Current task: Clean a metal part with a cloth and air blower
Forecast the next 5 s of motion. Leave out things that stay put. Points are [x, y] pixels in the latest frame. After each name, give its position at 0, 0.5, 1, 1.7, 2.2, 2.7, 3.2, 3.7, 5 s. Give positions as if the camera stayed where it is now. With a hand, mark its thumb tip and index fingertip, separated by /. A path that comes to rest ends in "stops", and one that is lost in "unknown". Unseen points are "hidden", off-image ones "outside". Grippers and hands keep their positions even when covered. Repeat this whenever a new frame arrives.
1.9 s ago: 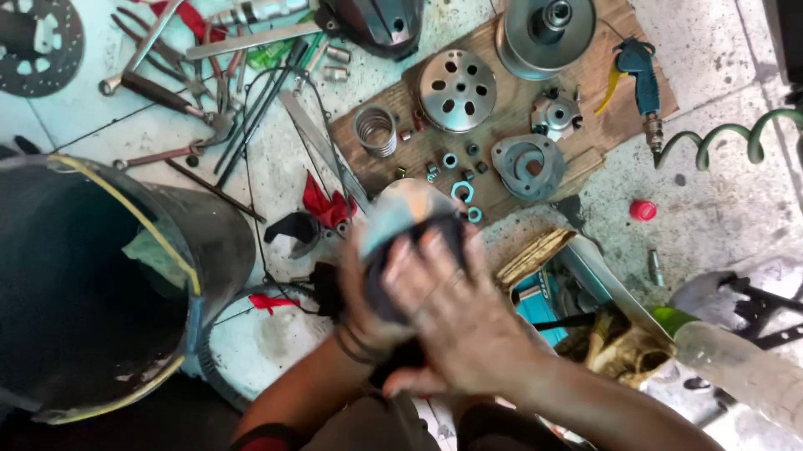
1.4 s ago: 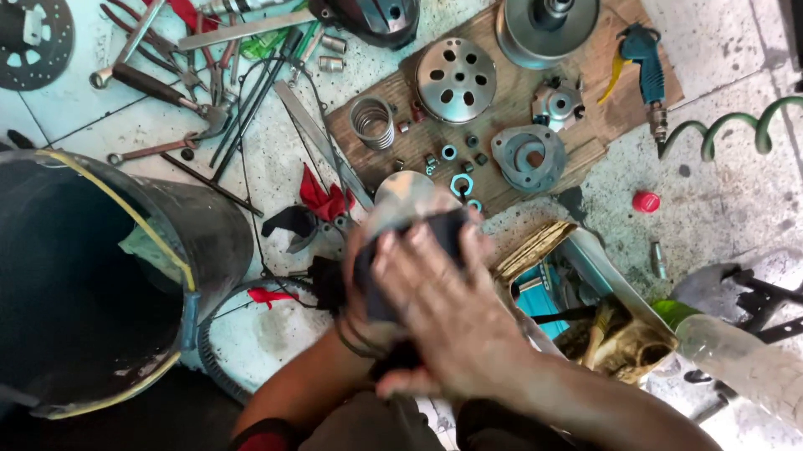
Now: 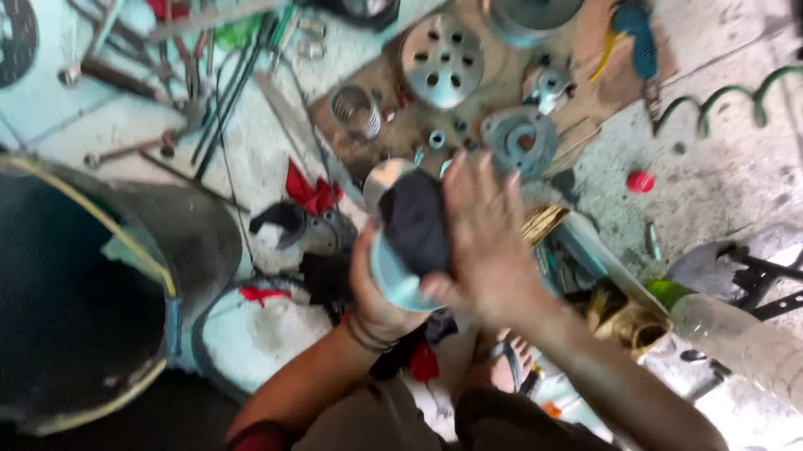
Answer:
black wiping cloth: [417, 223] [424, 213] [411, 218] [379, 245] [377, 243] [410, 236] [416, 234] [461, 211] [469, 189]
silver pulley half with large bore: [401, 269] [423, 271] [416, 268] hidden hidden [377, 242] [432, 307] [432, 269] [536, 141]
silver pulley disc with small bore: [386, 182] [386, 182] [386, 182] [386, 182] [386, 182] [386, 182] [386, 182] [386, 182] [430, 234]
left hand: [362, 221]/[412, 193] [379, 239]/[408, 209] [377, 233]/[426, 191] [389, 224]/[427, 211] [360, 243]/[407, 171] [339, 215]/[390, 185] [366, 237]/[423, 220] [380, 211]/[425, 209] [348, 207]/[398, 181]
right hand: [412, 308]/[443, 184] [416, 290]/[439, 185] [392, 296]/[415, 201] [381, 333]/[381, 224] [368, 326]/[407, 207] [416, 335]/[417, 214] [426, 335]/[413, 214] [437, 267]/[444, 221] [472, 200]/[468, 229]

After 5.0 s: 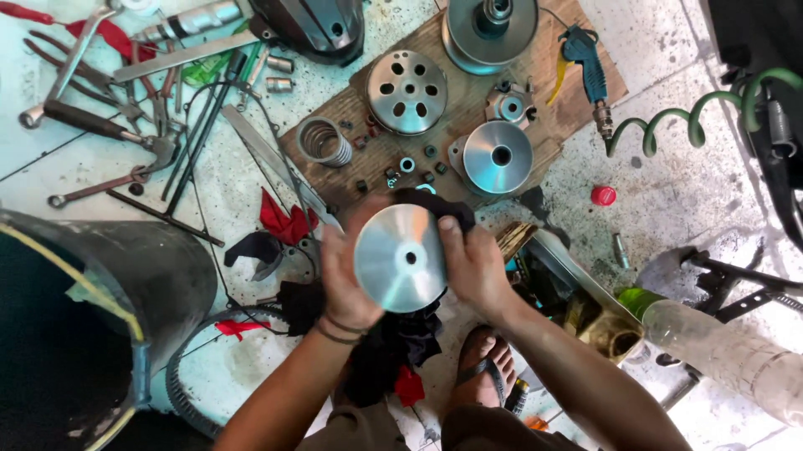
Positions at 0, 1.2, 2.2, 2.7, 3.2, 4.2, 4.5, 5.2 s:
black wiping cloth: [442, 210] [402, 251] [413, 248] [393, 239] [419, 226] [390, 271] [384, 271] [480, 229]
silver pulley disc with small bore: [403, 258] [410, 230] [387, 268] [396, 281] [404, 293] [368, 239] [373, 237] [435, 269]
left hand: [323, 234]/[372, 205] [363, 274]/[405, 207] [352, 236]/[412, 202] [406, 279]/[410, 242] [374, 236]/[423, 231] [328, 235]/[377, 196] [328, 236]/[381, 198] [418, 256]/[419, 240]
right hand: [445, 221]/[443, 249] [369, 345]/[387, 239] [394, 355]/[421, 217] [382, 338]/[396, 221] [420, 296]/[412, 216] [369, 402]/[365, 291] [373, 409]/[370, 299] [492, 229]/[479, 237]

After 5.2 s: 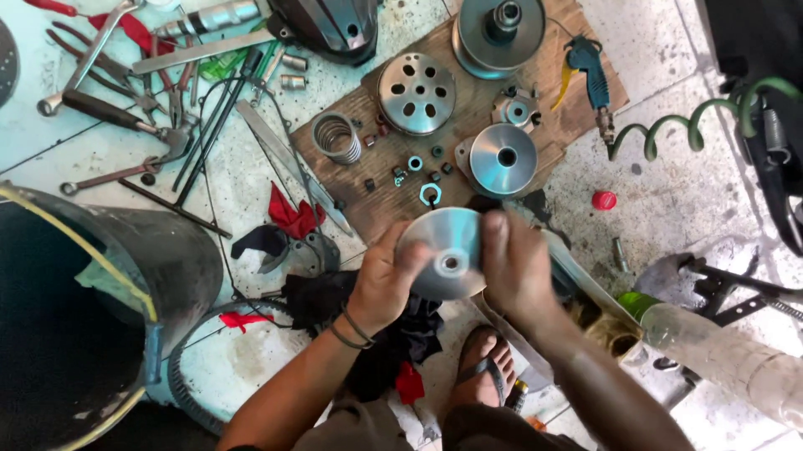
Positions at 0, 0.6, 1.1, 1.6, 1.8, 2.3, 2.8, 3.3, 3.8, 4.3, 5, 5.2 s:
black wiping cloth: [487, 219] [415, 219] [414, 219] [439, 264] [437, 262] [437, 258] [439, 259] [399, 250] [492, 286] [490, 285] [532, 302] [529, 302]
silver pulley disc with small bore: [444, 254] [426, 268] [411, 279] [431, 284] [439, 301] [444, 301] [445, 304] [422, 277] [428, 266] [469, 280] [462, 268] [453, 263]
left hand: [425, 245]/[426, 231] [337, 227]/[384, 213] [358, 224]/[400, 227] [449, 291]/[426, 263] [429, 264]/[431, 258] [435, 263]/[429, 231] [427, 246]/[424, 229] [353, 240]/[406, 225] [407, 252]/[405, 237] [462, 334]/[460, 283] [410, 288]/[404, 244] [387, 265]/[395, 239]
right hand: [498, 219]/[484, 228] [394, 303]/[381, 249] [407, 280]/[384, 230] [432, 266]/[438, 257] [438, 250]/[444, 255] [449, 253]/[449, 251] [455, 250]/[448, 256] [426, 295]/[415, 286] [493, 254]/[484, 256] [491, 254]/[459, 238] [493, 227]/[497, 260] [493, 229]/[482, 262]

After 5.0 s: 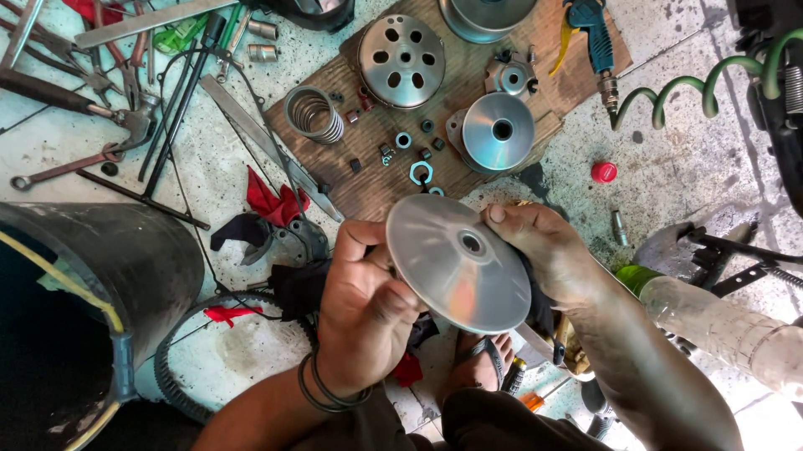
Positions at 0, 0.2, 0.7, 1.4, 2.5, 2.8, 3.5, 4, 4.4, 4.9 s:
black wiping cloth: [534, 294] [531, 295] [535, 300] [507, 261] [509, 243] [515, 246] [517, 249] [512, 216] [429, 234] hidden
silver pulley disc with small bore: [458, 263] [447, 256] [430, 244] [433, 251] [438, 247] [437, 249] [436, 253] [418, 239] [407, 249] [409, 266]
left hand: [400, 295]/[392, 240] [373, 267]/[382, 233] [338, 225]/[384, 197] [423, 260]/[410, 210] [411, 265]/[413, 205] [406, 276]/[407, 209] [407, 282]/[408, 214] [362, 219]/[382, 194] [366, 222]/[409, 205] [381, 230]/[410, 205]
right hand: [490, 213]/[495, 249] [490, 216]/[479, 252] [496, 224]/[511, 299] [464, 244]/[495, 266] [475, 267]/[482, 244] [481, 276]/[479, 249] [482, 281]/[477, 255] [525, 235]/[513, 176] [409, 302]/[413, 214] [392, 292]/[397, 192]

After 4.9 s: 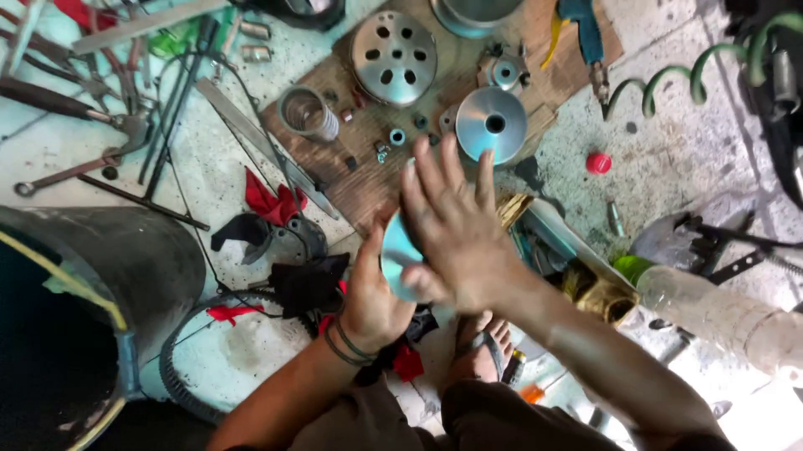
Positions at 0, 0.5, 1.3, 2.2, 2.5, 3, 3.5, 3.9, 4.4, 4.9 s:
black wiping cloth: hidden hidden [492, 245] [479, 262] [474, 268] [406, 259] [477, 250] [443, 269] [446, 270] [429, 236]
silver pulley disc with small bore: [404, 254] [413, 251] [390, 245] [367, 199] stops
metal coil spring: [309, 114] [309, 114] [309, 114] [309, 114] [309, 114] [309, 114] [352, 156] [361, 286] [423, 249] [429, 228]
left hand: [376, 220]/[405, 196] [373, 221]/[405, 194] [380, 230]/[379, 209] [470, 263]/[476, 230] [451, 288]/[456, 265] [364, 252]/[335, 231] [384, 191]/[362, 141] [389, 276]/[421, 262] [444, 293]/[438, 220] [446, 249]/[440, 205]
right hand: [389, 281]/[391, 182] [402, 269]/[404, 177] [478, 213]/[483, 240] [494, 232]/[433, 220] [523, 193]/[469, 188] [403, 234]/[394, 214] [466, 249]/[454, 230] [426, 269]/[406, 244] [455, 276]/[443, 270] [442, 263]/[450, 272]

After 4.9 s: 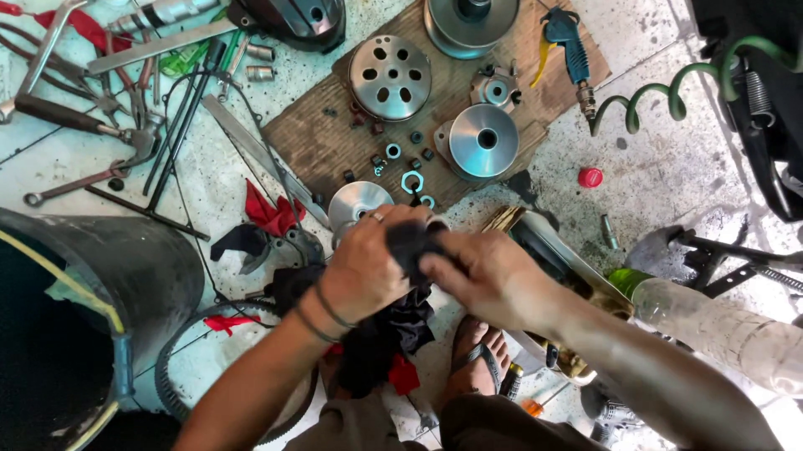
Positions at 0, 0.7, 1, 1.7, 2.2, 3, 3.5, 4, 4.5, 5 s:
black wiping cloth: [414, 247] [426, 289] [435, 231] [430, 257] [482, 236] [459, 241] [359, 238] [365, 272] [364, 298] [364, 288]
metal coil spring: [414, 238] [411, 289] [418, 245] [378, 236] [306, 130] stops
curved gray clutch shoe: [301, 247] [301, 247] [301, 247] [301, 247] [301, 247] [301, 247] [340, 267] [351, 244] [343, 249] [355, 255]
small dark rag: [292, 286] [292, 286] [292, 286] [292, 286] [292, 286] [301, 283] [261, 262] stops
left hand: [432, 260]/[427, 218] [417, 333]/[436, 265] [449, 274]/[423, 218] [414, 253]/[381, 200] [335, 147]/[294, 108] [294, 256]/[276, 253] [306, 253]/[329, 230] [313, 230]/[348, 228] [311, 218]/[337, 207] [331, 212]/[363, 234]
right hand: [426, 272]/[434, 282] [412, 300]/[416, 278] [437, 230]/[451, 212] [438, 239]/[437, 268] [473, 201]/[474, 211] [458, 204]/[444, 225] [369, 246]/[368, 211] [356, 275]/[361, 268] [368, 304]/[368, 294] [364, 284]/[362, 281]

